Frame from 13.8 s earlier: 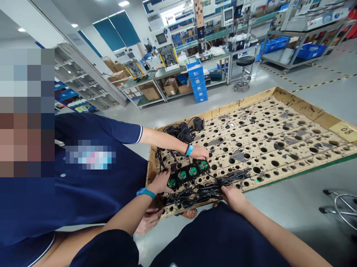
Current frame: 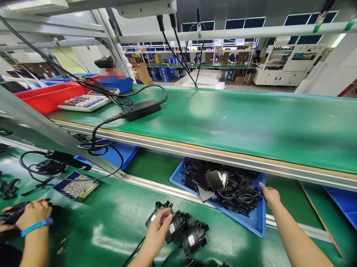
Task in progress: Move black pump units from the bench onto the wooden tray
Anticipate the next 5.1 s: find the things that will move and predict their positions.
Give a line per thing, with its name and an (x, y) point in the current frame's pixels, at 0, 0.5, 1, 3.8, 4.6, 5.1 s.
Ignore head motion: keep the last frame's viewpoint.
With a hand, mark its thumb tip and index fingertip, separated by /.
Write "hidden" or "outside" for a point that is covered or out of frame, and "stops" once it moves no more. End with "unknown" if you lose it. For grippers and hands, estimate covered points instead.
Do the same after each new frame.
blue plastic bin of power adapters: (220, 191) (241, 205) (251, 204) (272, 202) stops
black power adapter with cable: hidden hidden hidden (294, 190) outside outside
left hand: (172, 214)/(171, 210) (195, 176)/(188, 169) (197, 181)/(199, 176) unknown
right hand: (259, 184)/(262, 191) (291, 236)/(286, 241) (304, 241)/(306, 249) (276, 187)/(271, 185) outside outside

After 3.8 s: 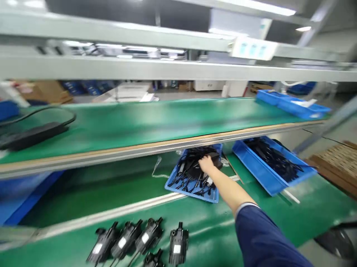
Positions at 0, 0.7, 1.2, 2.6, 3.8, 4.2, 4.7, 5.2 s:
black power adapter with cable: (211, 159) (257, 192) outside outside outside outside outside outside
right hand: (201, 163)/(200, 162) (264, 189)/(257, 185) outside outside outside outside unknown

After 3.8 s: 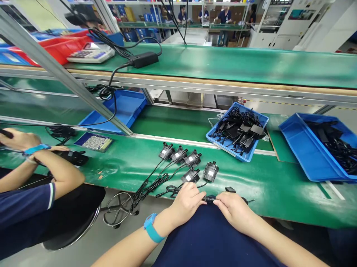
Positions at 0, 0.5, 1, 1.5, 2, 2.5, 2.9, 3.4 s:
black power adapter with cable: (231, 195) (227, 202) (239, 203) (249, 203) (227, 194) (221, 205) (205, 211) (178, 202)
left hand: (207, 200)/(207, 194) (208, 197)/(203, 200) unknown
right hand: (215, 201)/(219, 210) (209, 201)/(211, 203) unknown

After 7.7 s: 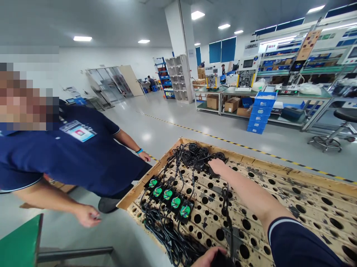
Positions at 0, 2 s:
black pump unit with white label: (218, 158) (215, 167)
right hand: (211, 169)/(210, 166) outside

